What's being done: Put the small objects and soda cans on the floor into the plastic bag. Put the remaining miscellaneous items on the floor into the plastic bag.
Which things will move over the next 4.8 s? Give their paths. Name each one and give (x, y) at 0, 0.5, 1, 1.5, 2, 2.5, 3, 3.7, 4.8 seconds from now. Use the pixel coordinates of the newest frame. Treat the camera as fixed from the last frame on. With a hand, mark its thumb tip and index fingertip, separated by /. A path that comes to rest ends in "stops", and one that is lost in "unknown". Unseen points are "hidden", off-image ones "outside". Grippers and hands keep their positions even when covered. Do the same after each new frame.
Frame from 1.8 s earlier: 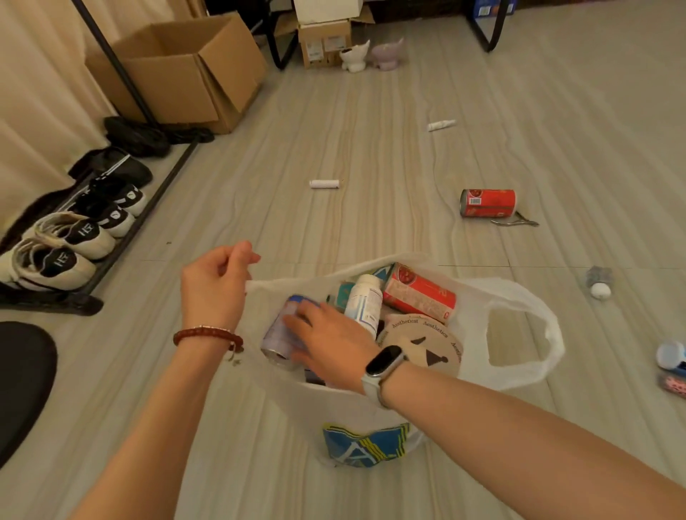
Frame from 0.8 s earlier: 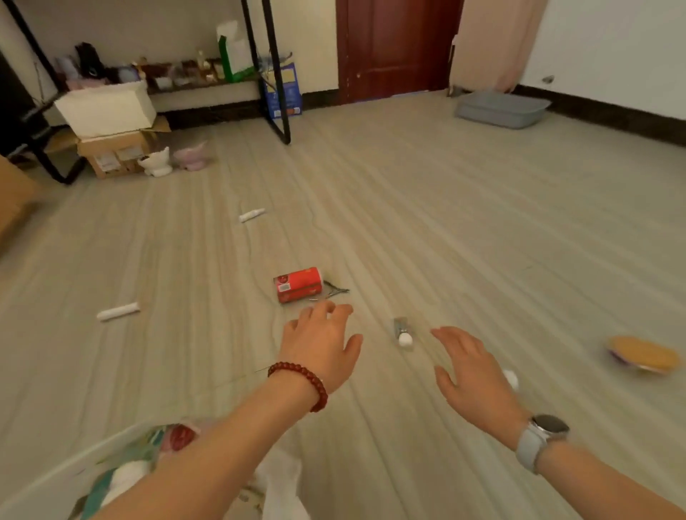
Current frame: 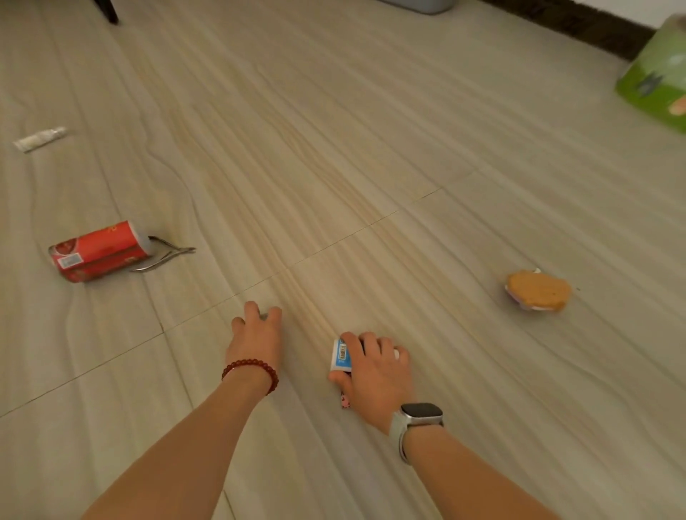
small clear bottle with white cap: (263, 318) (37, 390) hidden hidden hidden hidden hidden hidden hidden
blue and white bottle: (347, 355) (306, 344) hidden outside outside stops
pink leopard-print stick: (345, 401) (345, 401) (345, 401) (345, 401) (345, 401) (345, 401) (364, 403) outside hidden
ice-cream-shaped toy: (538, 291) (538, 291) (538, 291) (538, 291) (538, 291) (538, 291) (509, 289) (4, 497) outside
left hand: (265, 333)/(273, 314) (54, 397)/(82, 332) unknown
right hand: (329, 364)/(342, 329) (280, 377)/(291, 323) unknown

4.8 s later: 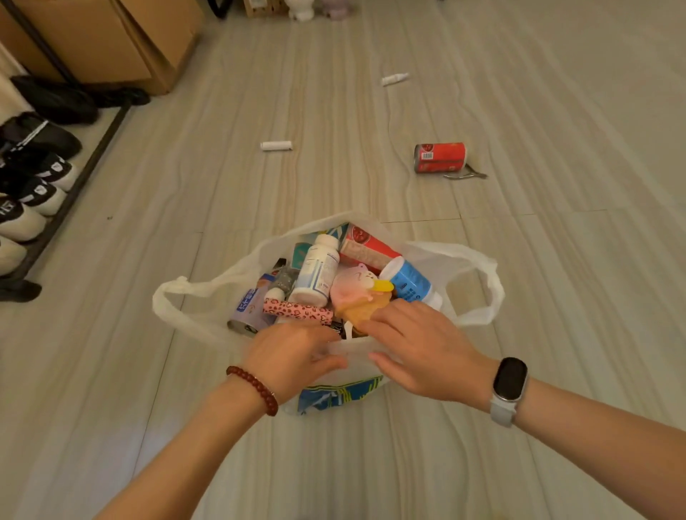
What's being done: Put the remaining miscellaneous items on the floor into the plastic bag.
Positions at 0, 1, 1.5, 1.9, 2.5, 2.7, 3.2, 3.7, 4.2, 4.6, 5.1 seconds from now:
red can: (441, 157) (441, 157) (441, 157) (441, 157) (441, 157) (441, 157) (424, 160) (415, 154) outside outside (427, 193)
small white tapered tube: (394, 78) (394, 78) (394, 78) (394, 78) (394, 78) (394, 78) (386, 83) (382, 99) (349, 32) (321, 71) (283, 268)

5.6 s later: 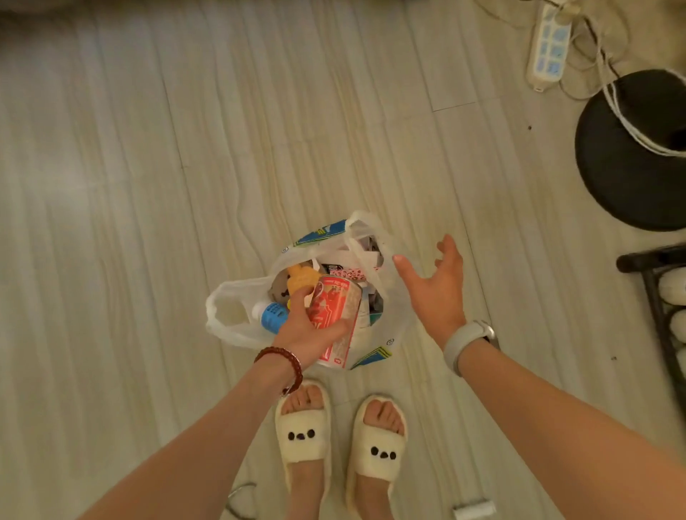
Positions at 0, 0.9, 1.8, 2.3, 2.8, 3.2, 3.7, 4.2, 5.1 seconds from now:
white plastic shopping bag: (327, 295) (338, 294) (337, 297) (337, 297) (337, 297) (337, 297) (337, 297) (337, 297) (349, 312)
red can: (334, 319) (393, 281) (396, 292) stops
white cylindrical stick: (474, 510) (474, 510) (474, 510) (474, 510) (474, 510) (455, 485) (325, 473) (334, 421) (372, 348)
metal nippers: (238, 502) (238, 502) (238, 502) (238, 502) (238, 502) (238, 502) (239, 502) (264, 457) (316, 366)
left hand: (350, 317)/(317, 283) (416, 300)/(380, 267) (358, 383)/(355, 336) outside outside (347, 487)/(343, 461) (237, 496)/(230, 479) (255, 441)/(252, 453) (317, 349)/(306, 349)
right hand: (395, 254)/(443, 232) (454, 242)/(445, 256) (459, 347)/(449, 309) outside outside (445, 496)/(452, 492) (325, 485)/(327, 468) (342, 425)/(349, 408) (389, 364)/(390, 351)

